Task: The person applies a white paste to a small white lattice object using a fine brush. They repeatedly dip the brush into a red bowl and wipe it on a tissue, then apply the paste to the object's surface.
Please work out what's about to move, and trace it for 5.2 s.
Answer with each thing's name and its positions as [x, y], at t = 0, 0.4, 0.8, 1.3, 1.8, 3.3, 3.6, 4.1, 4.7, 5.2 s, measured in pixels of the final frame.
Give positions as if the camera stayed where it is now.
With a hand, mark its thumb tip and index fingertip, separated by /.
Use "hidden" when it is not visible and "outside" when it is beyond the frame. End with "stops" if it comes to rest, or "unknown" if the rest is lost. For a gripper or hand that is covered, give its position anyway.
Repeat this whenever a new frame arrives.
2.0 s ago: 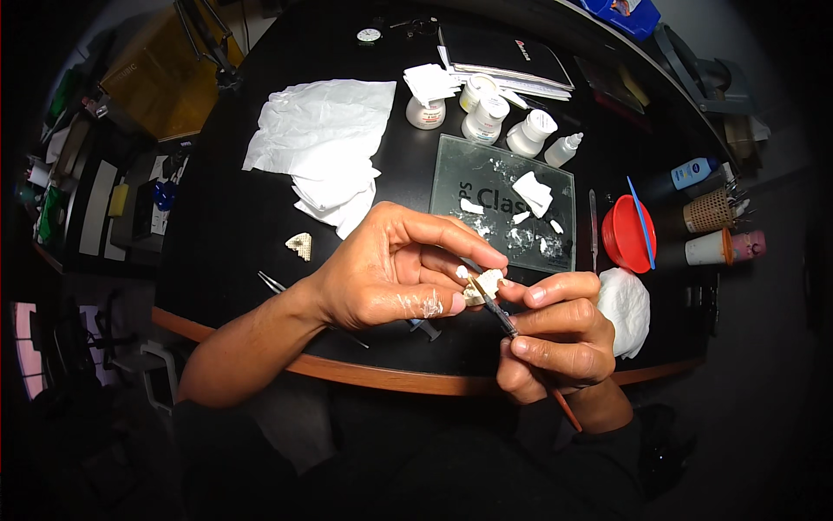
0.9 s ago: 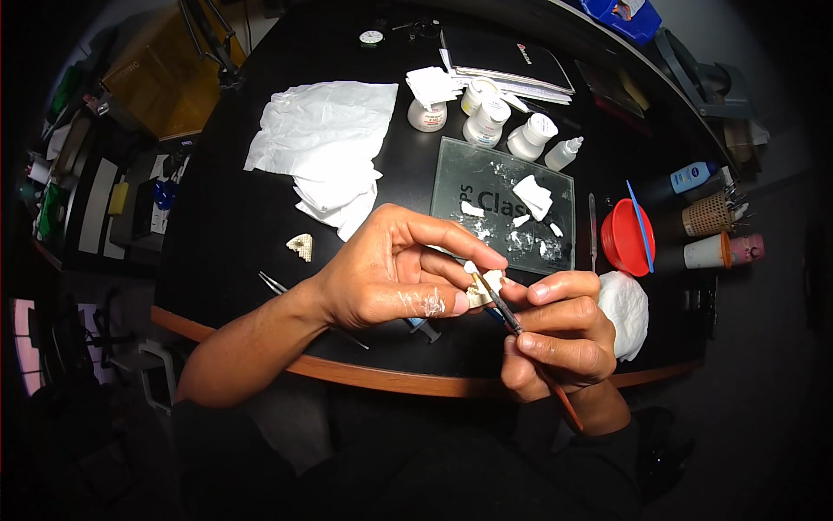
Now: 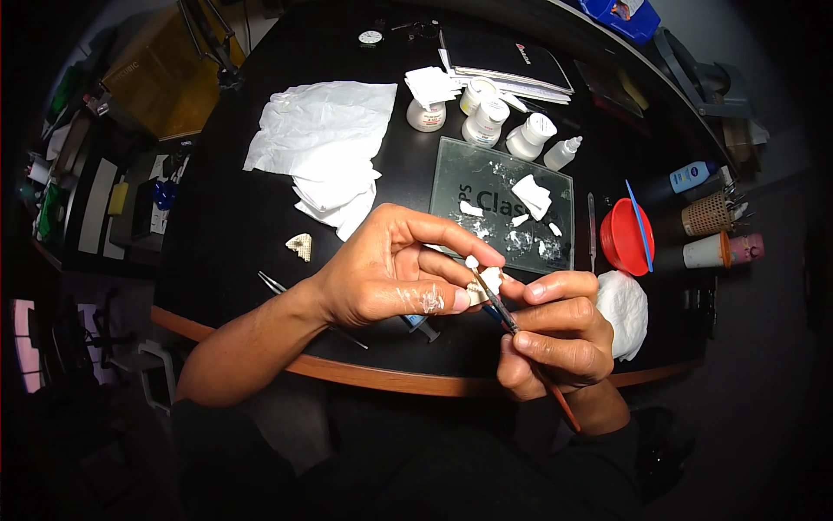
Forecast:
fine brush with orange-brown handle: [526, 350] [526, 350] [529, 351] [528, 351] [536, 347] [546, 337] [545, 336] [545, 335] [545, 331] [544, 338]
right hand: [497, 334]/[511, 335] [499, 333]/[510, 333] [507, 334]/[521, 338] [502, 339]/[519, 341] [512, 338]/[528, 337] [520, 329]/[535, 322] [520, 330]/[535, 322] [521, 330]/[535, 323] [524, 327]/[539, 323] [523, 324]/[542, 324]

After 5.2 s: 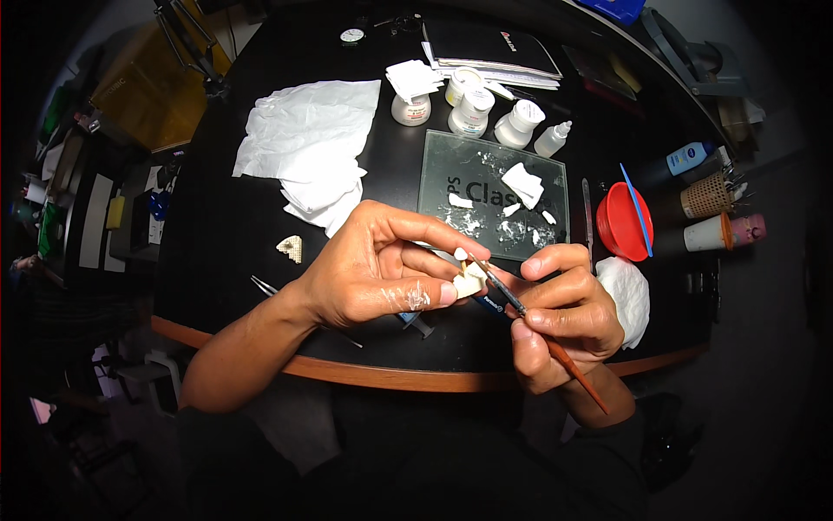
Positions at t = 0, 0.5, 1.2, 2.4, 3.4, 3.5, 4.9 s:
small white lattice dental model: [469, 279] [468, 280] hidden [462, 283] [461, 267] [462, 268] [427, 226]
fine brush with orange-brown handle: [538, 331] [537, 332] hidden [516, 346] [560, 302] [559, 301] [550, 281]

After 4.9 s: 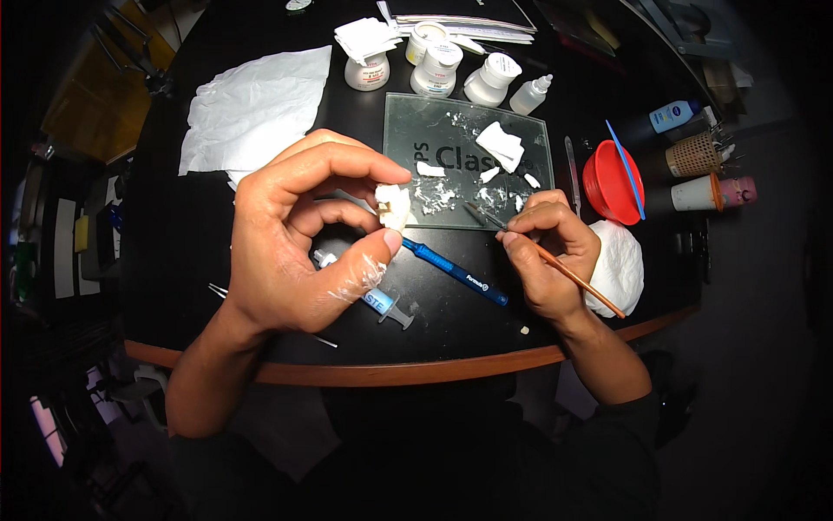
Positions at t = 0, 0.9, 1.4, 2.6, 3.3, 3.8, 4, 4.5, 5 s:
small white lattice dental model: [393, 206] [384, 196] [385, 196] [412, 220] [444, 254] stops
fine brush with orange-brown handle: [540, 253] [508, 242] [509, 244] [535, 272] [523, 311] [516, 310] stops
left hand: [377, 237]/[401, 175] [387, 237]/[386, 173] [388, 240]/[388, 173] [394, 246]/[419, 190] [425, 275]/[452, 224] [425, 277]/[455, 226] stops
right hand: [507, 238]/[513, 233] [478, 230]/[479, 225] [476, 231]/[481, 225] [513, 257]/[529, 241] [498, 304]/[506, 287] [492, 295]/[499, 289] [492, 294]/[500, 287] [486, 295]/[496, 290] [488, 299]/[498, 294]

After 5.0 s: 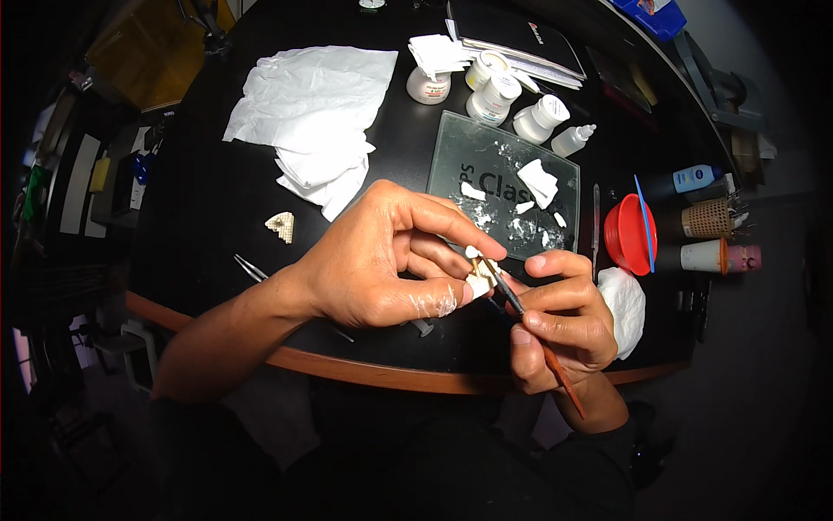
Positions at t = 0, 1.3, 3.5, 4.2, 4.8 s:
fine brush with orange-brown handle: [535, 333] [532, 337] [523, 349] stops
right hand: [511, 318]/[524, 314] [506, 326]/[521, 323] [496, 340]/[506, 339] stops

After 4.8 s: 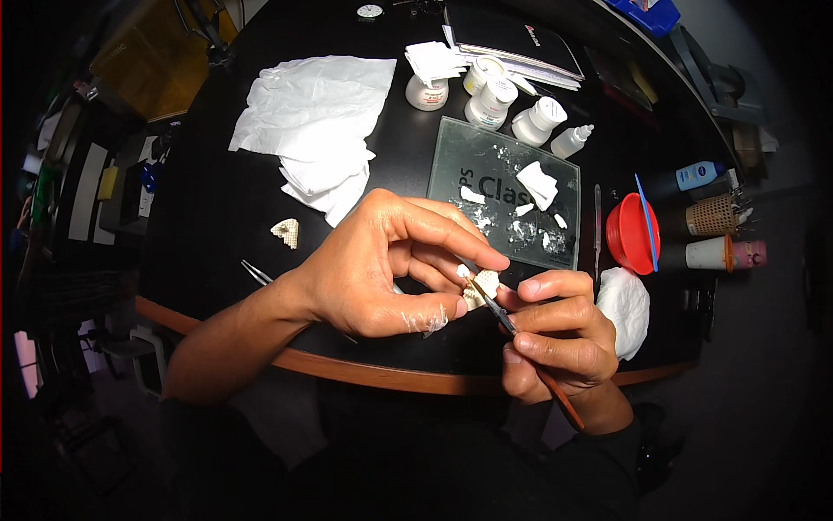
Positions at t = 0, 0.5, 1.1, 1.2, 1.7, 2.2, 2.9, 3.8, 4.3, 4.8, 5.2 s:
small white lattice dental model: [482, 288] [481, 290] [480, 288] [481, 290] [479, 291] [479, 292] [482, 285] [481, 275] [485, 272] [477, 268] [474, 276]
fine brush with orange-brown handle: [525, 350] [524, 352] [526, 353] [526, 352] [529, 346] [530, 353] [552, 305] [539, 292] [540, 293] [619, 288] [687, 276]
left hand: [454, 305]/[496, 263] [457, 306]/[495, 263] [453, 308]/[495, 263] [453, 309]/[495, 264] [453, 311]/[496, 265] [454, 313]/[500, 267] [468, 313]/[487, 268] [480, 299]/[465, 260] [477, 294]/[495, 245] [474, 287]/[486, 249] [465, 290]/[482, 259]
right hand: [499, 343]/[510, 338] [498, 346]/[507, 341] [503, 344]/[515, 339] [503, 346]/[514, 341] [505, 341]/[518, 337] [505, 343]/[516, 342] [506, 314]/[535, 286] [500, 288]/[514, 259] [501, 284]/[519, 259] [613, 270]/[617, 241] [665, 254]/[666, 253]

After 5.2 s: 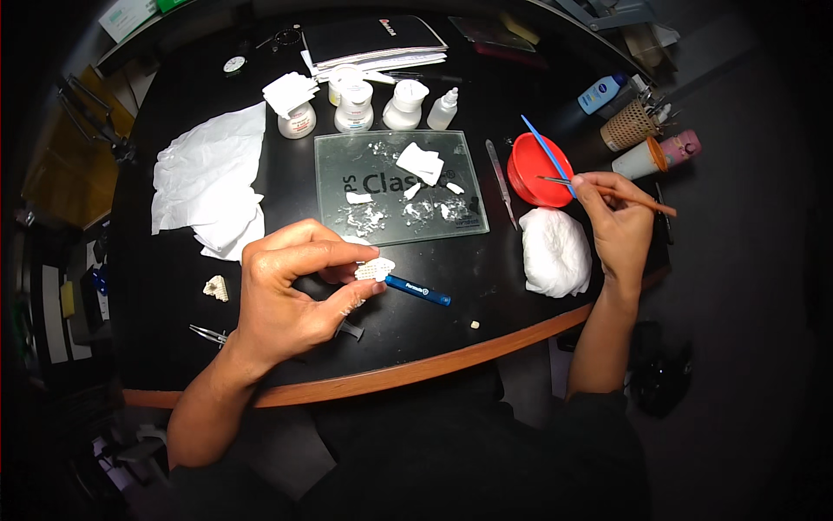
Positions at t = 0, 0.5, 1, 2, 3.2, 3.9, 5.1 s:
small white lattice dental model: [375, 270] [377, 268] [385, 280] [337, 257] [342, 258] [343, 258] [340, 249]
fine brush with orange-brown handle: [609, 191] [628, 249] [579, 263] [531, 236] [524, 235] [597, 202] [476, 126]
left hand: [373, 285]/[374, 252] [374, 284]/[375, 252] [375, 296]/[393, 257] [323, 278]/[333, 242] [329, 275]/[341, 241] [334, 276]/[342, 244] [333, 272]/[342, 232]
right hand: [577, 178]/[578, 177] [608, 238]/[610, 237] [575, 273]/[551, 253] [497, 219]/[495, 216] [491, 220]/[488, 216] [563, 185]/[562, 179] [447, 124]/[474, 108]

